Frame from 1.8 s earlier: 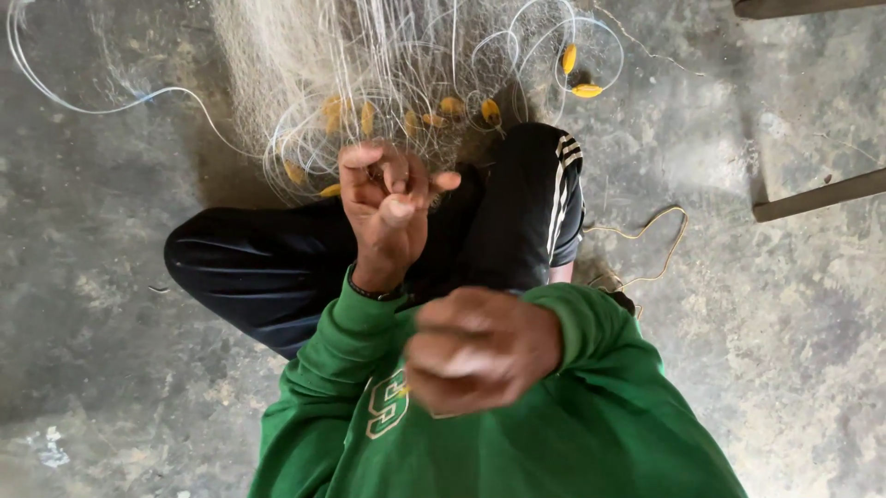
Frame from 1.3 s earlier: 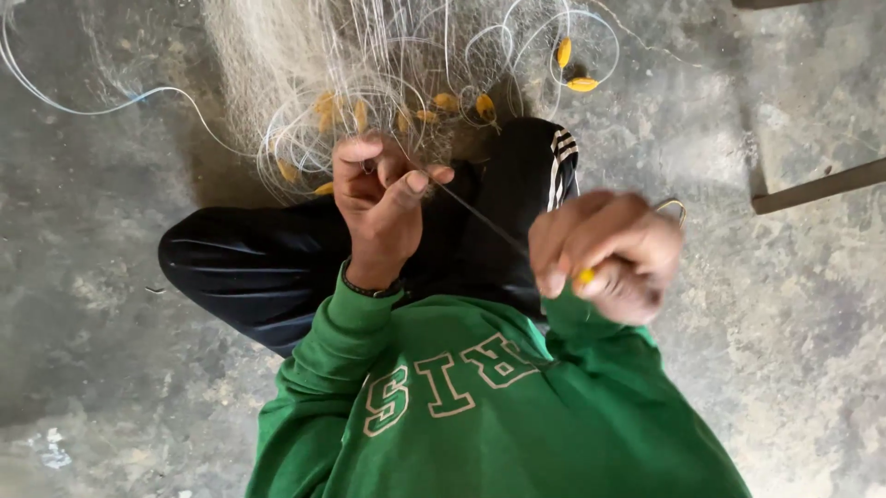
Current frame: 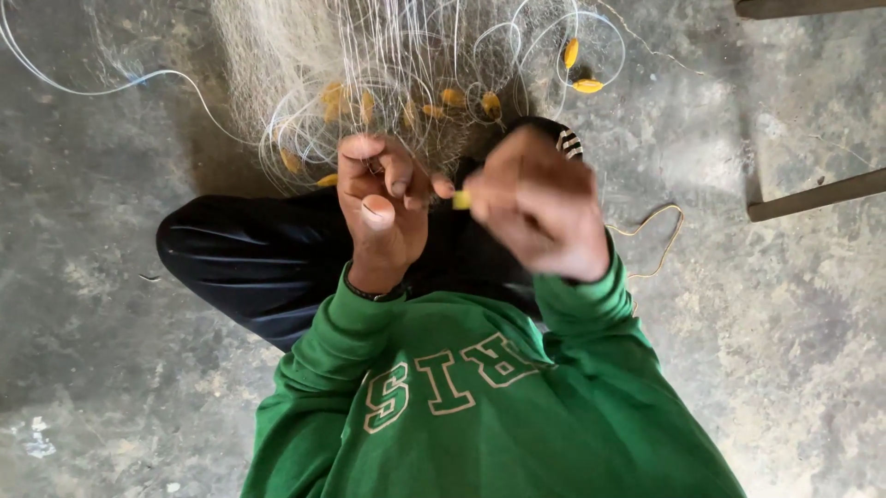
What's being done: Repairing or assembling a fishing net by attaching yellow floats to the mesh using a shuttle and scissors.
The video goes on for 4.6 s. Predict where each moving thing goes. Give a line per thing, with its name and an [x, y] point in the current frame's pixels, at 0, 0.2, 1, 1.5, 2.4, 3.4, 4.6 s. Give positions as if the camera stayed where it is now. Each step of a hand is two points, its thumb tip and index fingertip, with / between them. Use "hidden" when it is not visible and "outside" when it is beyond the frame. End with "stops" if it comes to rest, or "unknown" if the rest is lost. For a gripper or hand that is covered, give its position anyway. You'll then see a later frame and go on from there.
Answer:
yellow netting shuttle: [464, 201] [447, 169] [433, 200] [422, 285] hidden [439, 183] [401, 214]
clear fishing net with yellow floats: [371, 72] [369, 71] [376, 71] [380, 69] [381, 66] [372, 71] [414, 86]
left hand: [376, 210]/[379, 154] [381, 214]/[387, 163] [370, 175]/[414, 161] [395, 180]/[407, 155] [361, 222]/[369, 147] [397, 181]/[392, 163] [375, 196]/[392, 173]
right hand: [476, 208]/[472, 212] [452, 163]/[464, 170] [437, 196]/[428, 187] [411, 340]/[409, 349] [412, 266]/[415, 263] [430, 213]/[428, 200] [424, 215]/[432, 206]

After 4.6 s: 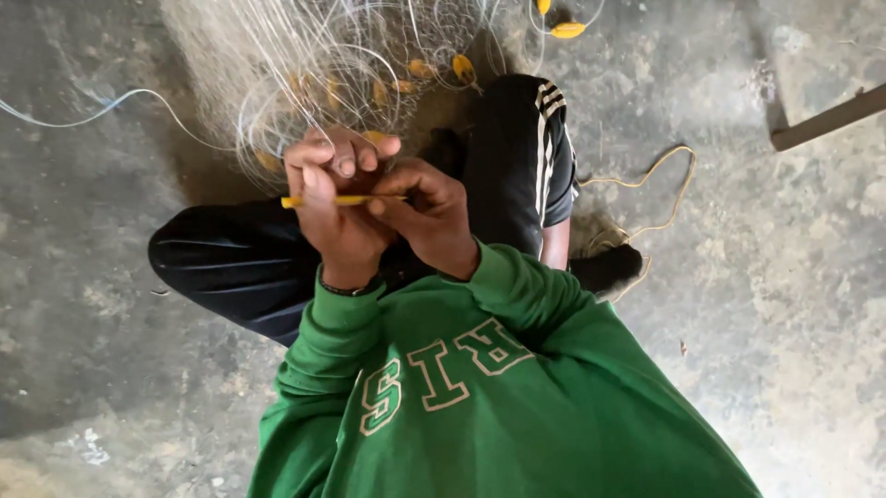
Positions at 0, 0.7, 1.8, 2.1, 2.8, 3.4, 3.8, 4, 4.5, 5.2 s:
yellow netting shuttle: [346, 201] [332, 198] [286, 230] [261, 224] [279, 223] [306, 215] [326, 221] [331, 222] [337, 222] [339, 222]
red-handled scissors: hidden hidden hidden hidden [463, 207] [417, 204] [410, 214] [411, 211] [406, 206] [403, 201]
clear fishing net with yellow floats: [325, 62] [312, 96] [290, 111] [280, 97] [244, 61] [271, 66] [296, 59] stops
left hand: [307, 186]/[324, 159] [297, 173]/[309, 156] [248, 205]/[264, 195] [214, 197]/[234, 193] [241, 198]/[251, 188] [270, 189]/[283, 180] [283, 194]/[301, 182] [288, 194]/[307, 181] [296, 195]/[316, 180] [299, 195]/[320, 180]
right hand: [376, 198]/[384, 188] [548, 191]/[544, 186] [413, 247]/[406, 245] [421, 233]/[421, 233] [460, 241]/[443, 217] [411, 216]/[395, 193] [401, 212]/[397, 218] [400, 212]/[396, 216] [397, 204]/[392, 206] [392, 202]/[386, 201]

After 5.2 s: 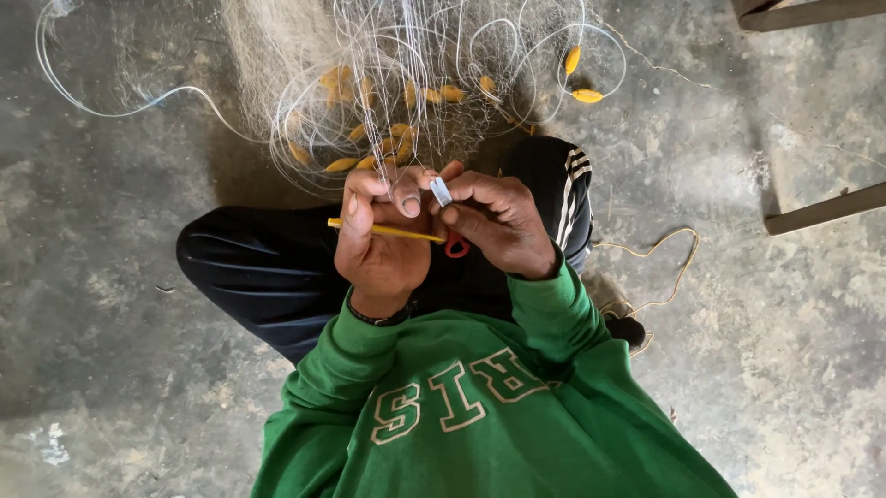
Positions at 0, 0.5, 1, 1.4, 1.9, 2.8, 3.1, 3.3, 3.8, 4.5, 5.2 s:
yellow netting shuttle: [385, 231] [382, 228] [366, 212] [355, 212] [361, 214] [361, 224] [367, 222] stops
red-handled scissors: [450, 219] [453, 217] [479, 194] [496, 223] [529, 236] [496, 212] [448, 254] [437, 247] [431, 232] [428, 222] [434, 222]
clear fishing net with yellow floats: [379, 77] [378, 74] [375, 70] [361, 71] [365, 76] [363, 85] [369, 83] stops
left hand: [352, 201]/[375, 189] [349, 201]/[371, 187] [326, 194]/[349, 177] [317, 201]/[341, 187] [316, 198]/[342, 182] [317, 209]/[346, 194] [324, 207]/[353, 193] [317, 208]/[348, 189] [315, 206]/[345, 188] [326, 212]/[352, 190] [349, 214]/[355, 193]
right hand: [440, 218]/[433, 217] [445, 211]/[432, 211] [472, 186]/[463, 189] [492, 225]/[494, 217] [538, 239]/[519, 229] [492, 210]/[494, 208] [440, 244]/[438, 248] [424, 226]/[419, 232] [416, 215]/[417, 222] [417, 208]/[414, 207] [420, 207]/[422, 212]

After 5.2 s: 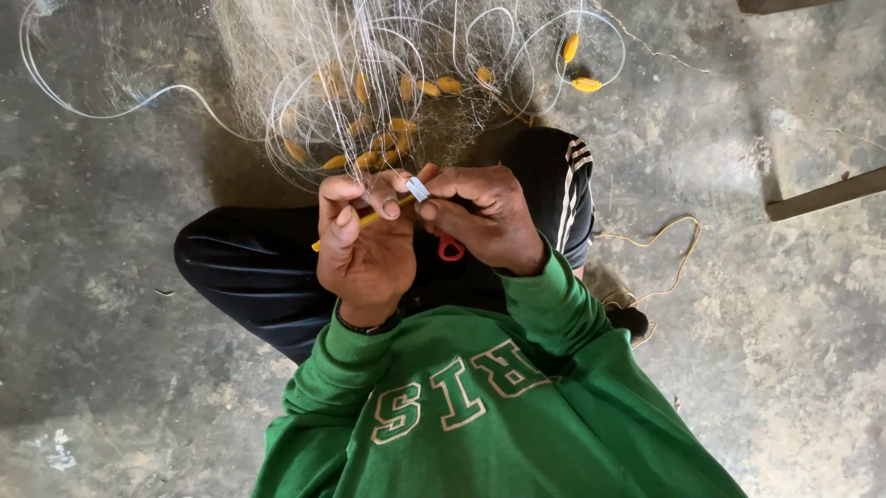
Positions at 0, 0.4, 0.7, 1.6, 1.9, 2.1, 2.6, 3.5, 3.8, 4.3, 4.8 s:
yellow netting shuttle: [368, 220] [360, 219] [362, 228] [332, 221] [333, 239] [336, 236] [336, 232] [331, 236] [332, 231] [351, 226] [348, 207]
red-handled scissors: [436, 221] [480, 203] [484, 200] [509, 195] [501, 202] [488, 214] [523, 221] [515, 204] [506, 204] [507, 221] [515, 212]
left hand: [349, 216]/[355, 194] [334, 212]/[345, 189] [329, 213]/[348, 195] [290, 198]/[311, 183] [287, 223]/[317, 209] [299, 223]/[332, 209] [301, 219]/[332, 204] [297, 227]/[321, 195] [287, 211]/[320, 189] [320, 198]/[356, 181] [365, 179]/[381, 168]
right hand: [421, 207]/[424, 212] [462, 187]/[460, 191] [493, 182]/[490, 181] [536, 175]/[515, 185] [525, 185]/[504, 190] [514, 201]/[490, 204] [551, 204]/[532, 214] [536, 178]/[517, 189] [527, 181]/[506, 193] [521, 195]/[494, 207] [533, 188]/[508, 200]

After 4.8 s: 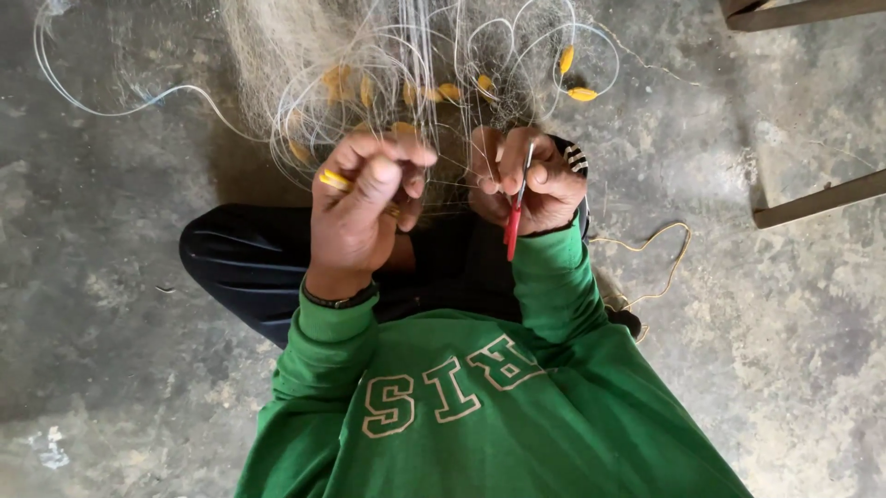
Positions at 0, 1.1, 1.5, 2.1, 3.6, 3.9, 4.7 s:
yellow netting shuttle: [360, 194] [360, 176] [368, 164] [361, 156] [372, 149] [375, 154] [367, 158]
red-handled scissors: [519, 202] [539, 178] [528, 175] [523, 167] [524, 155] [524, 153] [507, 169]
clear fishing net with yellow floats: [377, 72] [395, 74] [391, 74] [390, 71] [408, 59] [409, 60] [400, 63]
left hand: [376, 167]/[392, 157] [353, 135]/[369, 129] [420, 150]/[419, 143] [407, 121]/[399, 127] [403, 112]/[392, 121] [406, 119]/[394, 125] [414, 124]/[408, 136]
right hand: [537, 178]/[512, 191] [558, 146]/[537, 167] [544, 142]/[526, 163] [542, 130]/[520, 153] [543, 117]/[519, 141] [541, 117]/[520, 137] [511, 148]/[491, 161]

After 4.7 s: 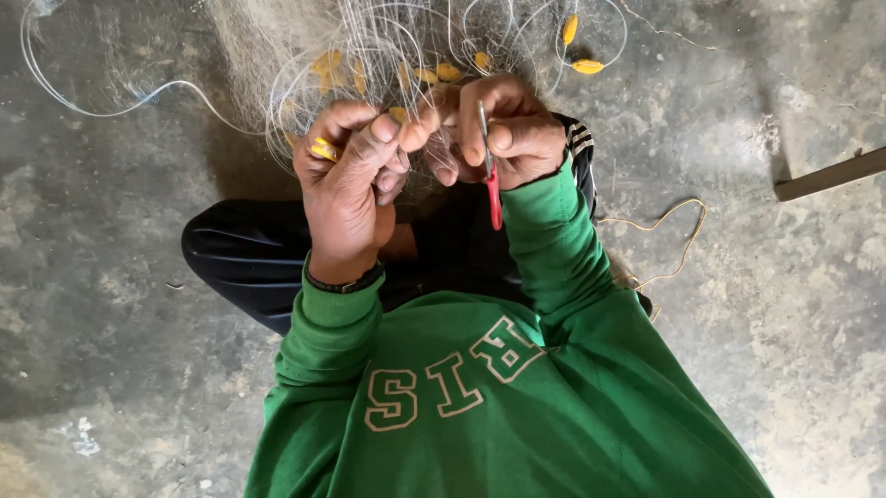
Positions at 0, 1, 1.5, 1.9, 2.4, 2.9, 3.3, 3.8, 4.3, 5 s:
yellow netting shuttle: [341, 162] [346, 164] [350, 172] [334, 185] [333, 183] [338, 191] [353, 199] [353, 188] [355, 187] [361, 184]
red-handled scissors: [490, 166] [491, 170] [505, 151] [507, 143] [497, 155] [467, 153] [505, 134] [522, 145] [508, 141] [492, 127]
clear fishing net with yellow floats: [368, 58] [372, 60] [375, 61] [373, 67] [359, 74] [342, 73] [340, 66] [354, 40] [361, 42] [371, 50]
left hand: [388, 123]/[384, 136] [375, 125]/[385, 122] [377, 137]/[378, 121] [333, 149]/[323, 127] [331, 148]/[329, 134] [338, 152]/[359, 141] [392, 169]/[392, 158] [306, 142]/[346, 181] [308, 142]/[349, 177] [315, 138]/[357, 174]
right hand: [492, 144]/[474, 157] [498, 146]/[480, 155] [516, 115]/[493, 133] [514, 101]/[498, 121] [497, 121]/[488, 138] [472, 126]/[463, 125] [445, 154]/[433, 107] [476, 123]/[496, 133] [438, 141]/[485, 135] [430, 121]/[469, 132]

